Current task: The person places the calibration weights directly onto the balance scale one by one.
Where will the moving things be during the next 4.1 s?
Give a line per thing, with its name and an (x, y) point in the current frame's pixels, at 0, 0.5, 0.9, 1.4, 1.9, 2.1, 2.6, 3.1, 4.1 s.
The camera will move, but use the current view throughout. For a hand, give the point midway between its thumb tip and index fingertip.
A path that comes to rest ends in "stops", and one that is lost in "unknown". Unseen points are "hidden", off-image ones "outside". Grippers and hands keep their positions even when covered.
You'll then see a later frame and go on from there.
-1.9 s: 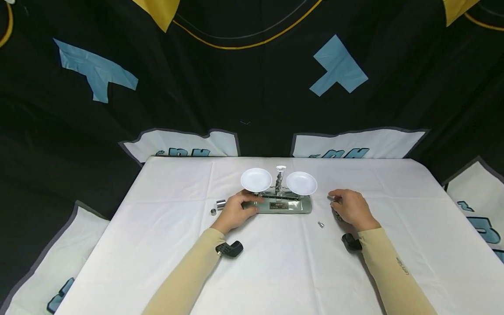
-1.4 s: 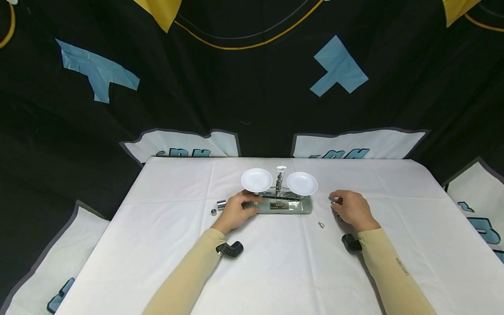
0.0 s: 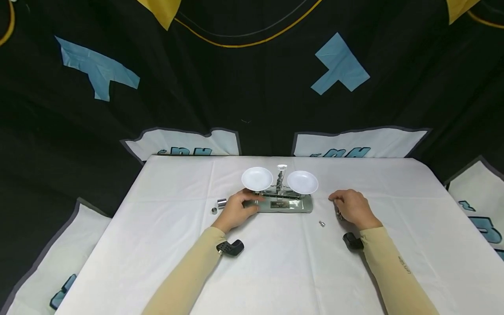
small steel calibration weight: hidden hidden hidden (338, 181) (339, 181) (335, 182) (334, 182) (334, 181) (326, 169)
right hand: (326, 199) (327, 193) (328, 186) (331, 179) (330, 179) (328, 179) (326, 182) (326, 180) (317, 171)

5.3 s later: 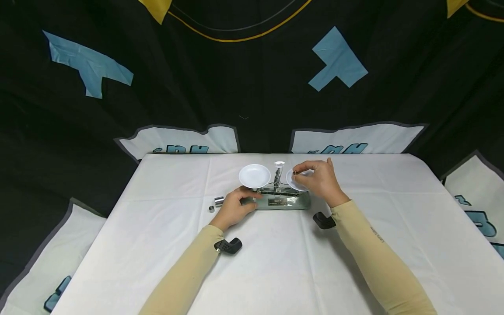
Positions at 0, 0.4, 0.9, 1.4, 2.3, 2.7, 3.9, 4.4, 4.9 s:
right hand: (287, 175) (286, 176) (285, 178) (285, 178) (292, 175) (314, 169) (353, 185) (346, 194) (338, 200)

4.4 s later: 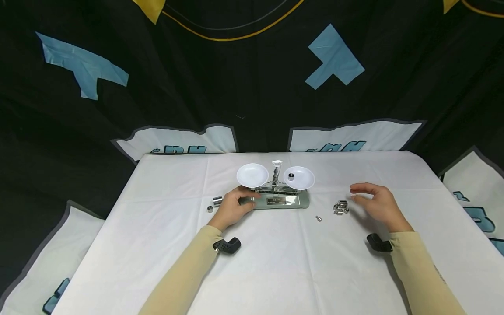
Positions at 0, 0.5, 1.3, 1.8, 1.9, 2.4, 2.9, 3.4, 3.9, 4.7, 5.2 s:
right hand: (344, 192) (336, 199) (333, 202) (333, 204) (333, 204) (332, 204) (332, 201) (333, 202) (333, 204) (334, 203) (335, 198)

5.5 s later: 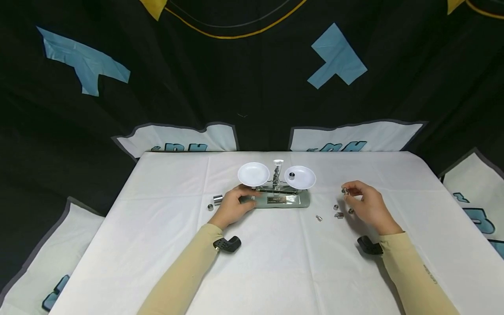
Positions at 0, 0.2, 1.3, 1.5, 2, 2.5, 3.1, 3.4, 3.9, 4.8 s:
larger steel calibration weight: (345, 191) (346, 189) (341, 181) (336, 178) (326, 170) (311, 166) (301, 168) (299, 169) stops
right hand: (337, 191) (337, 189) (333, 182) (329, 179) (318, 171) (303, 168) (293, 170) stops

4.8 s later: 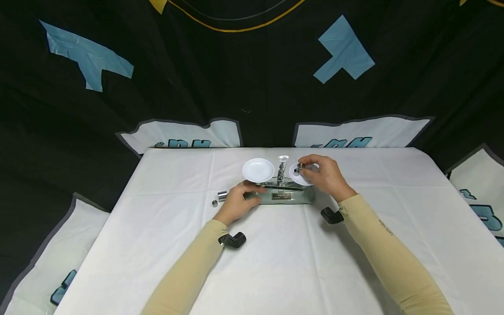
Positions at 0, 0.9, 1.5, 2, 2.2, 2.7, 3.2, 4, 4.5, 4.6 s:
right hand: (295, 167) (325, 165) (357, 180) (360, 193) (357, 196) (352, 202) (349, 206) stops

